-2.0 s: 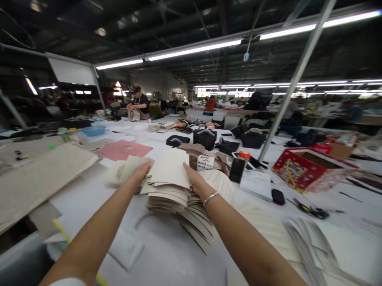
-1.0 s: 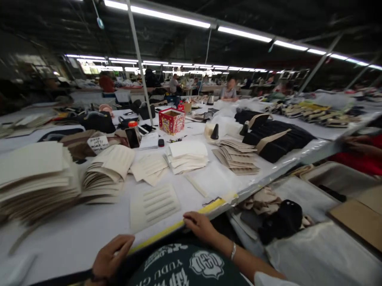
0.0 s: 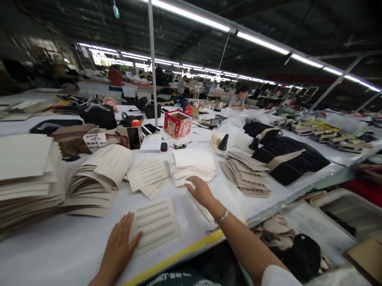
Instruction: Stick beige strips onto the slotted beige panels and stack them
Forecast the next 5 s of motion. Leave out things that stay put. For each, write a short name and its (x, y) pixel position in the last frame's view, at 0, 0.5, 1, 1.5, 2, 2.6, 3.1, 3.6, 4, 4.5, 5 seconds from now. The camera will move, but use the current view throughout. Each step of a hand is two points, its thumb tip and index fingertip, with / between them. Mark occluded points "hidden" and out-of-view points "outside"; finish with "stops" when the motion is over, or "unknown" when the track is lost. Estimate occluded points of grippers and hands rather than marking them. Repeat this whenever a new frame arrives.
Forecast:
beige adhesive sheet: (193, 158) (193, 160) (170, 182) (165, 206) (165, 205) (163, 206) (161, 206) (145, 193) (133, 194) (164, 202) (154, 206)
translucent white backing paper: hidden hidden hidden hidden hidden hidden hidden (209, 176) (225, 205) stops
left hand: (138, 233)/(133, 214) (141, 238)/(137, 217) (148, 208)/(152, 207) (155, 225)/(156, 225) (157, 229)/(157, 231) (156, 229)/(157, 231) (158, 226)/(157, 229) (121, 208)/(121, 209) (125, 204)/(120, 203) (156, 232)/(152, 210) (141, 228)/(144, 219)
right hand: (186, 185)/(185, 181) (182, 161)/(182, 164) (169, 200)/(163, 200) (158, 230)/(162, 233) (156, 234)/(156, 237) (155, 234)/(158, 237) (154, 230)/(156, 232) (235, 178)/(236, 180) (237, 190)/(240, 180) (169, 198)/(168, 196) (174, 200)/(170, 199)

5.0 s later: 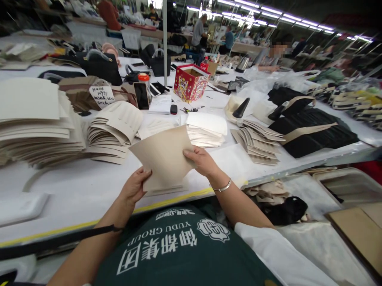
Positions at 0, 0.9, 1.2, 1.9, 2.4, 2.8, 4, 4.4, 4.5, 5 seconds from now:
beige adhesive sheet: (164, 157) (182, 164) (175, 161) (165, 169) (164, 170) (163, 171) (164, 175) stops
left hand: (154, 172)/(156, 167) (165, 172)/(155, 145) (157, 159)/(154, 158) (154, 176)/(150, 173) (154, 177)/(149, 174) (151, 179)/(148, 174) (145, 194)/(140, 192) (145, 193)/(140, 191) (148, 190)/(141, 190) (147, 193)/(143, 191)
right hand: (185, 152)/(181, 152) (185, 160)/(187, 163) (193, 137)/(180, 145) (188, 180)/(187, 178) (189, 183)/(188, 182) (189, 182)/(188, 180) (188, 184)/(189, 184) stops

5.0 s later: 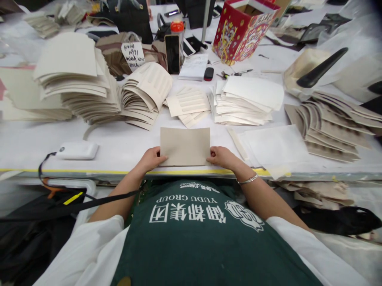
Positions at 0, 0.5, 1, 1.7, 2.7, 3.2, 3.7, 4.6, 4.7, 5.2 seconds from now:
left hand: (168, 158)/(165, 156) (167, 158)/(162, 158) (167, 158)/(163, 158) (174, 167)/(183, 164) (201, 166)/(208, 163) (209, 159)/(207, 160) (208, 158)/(206, 157) (207, 159)/(205, 154) stops
right hand: (209, 159)/(210, 159) (209, 159)/(211, 159) (209, 159)/(210, 158) (210, 159)/(210, 158) (209, 149)/(212, 150) (209, 149)/(209, 148) (209, 143)/(207, 141) (209, 135)/(209, 134) (210, 134)/(209, 133) (210, 131)/(208, 129)

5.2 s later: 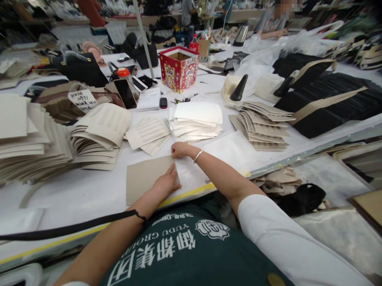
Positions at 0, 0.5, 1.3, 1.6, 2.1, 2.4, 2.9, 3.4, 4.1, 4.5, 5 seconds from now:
left hand: (179, 185)/(176, 179) (156, 207)/(163, 199) (158, 196)/(151, 194) (155, 190)/(152, 186) (149, 182)/(149, 180) (136, 181)/(133, 183) (139, 175)/(137, 177) (155, 173)/(155, 166) (145, 175)/(142, 166) (139, 170)/(138, 166) (137, 171)/(137, 170)
right hand: (175, 157)/(174, 155) (173, 198)/(168, 197) (164, 192)/(166, 191) (162, 187)/(162, 182) (162, 180)/(160, 177) (169, 174)/(172, 174) (167, 170)/(169, 170) (157, 169)/(154, 166) (176, 165)/(170, 162) (147, 173)/(145, 171) (146, 177)/(143, 175)

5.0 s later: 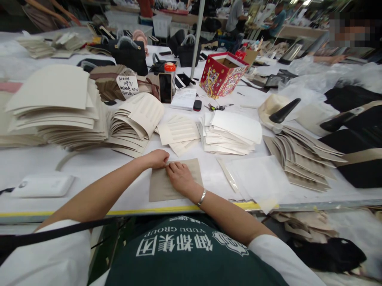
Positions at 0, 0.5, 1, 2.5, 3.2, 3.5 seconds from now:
beige adhesive sheet: (175, 180) (175, 181) (174, 180) (175, 190) stops
right hand: (170, 174)/(167, 170) (169, 174)/(165, 169) (170, 165)/(166, 161) (166, 169)/(167, 170) (177, 175)/(174, 174) (187, 178)/(182, 174)

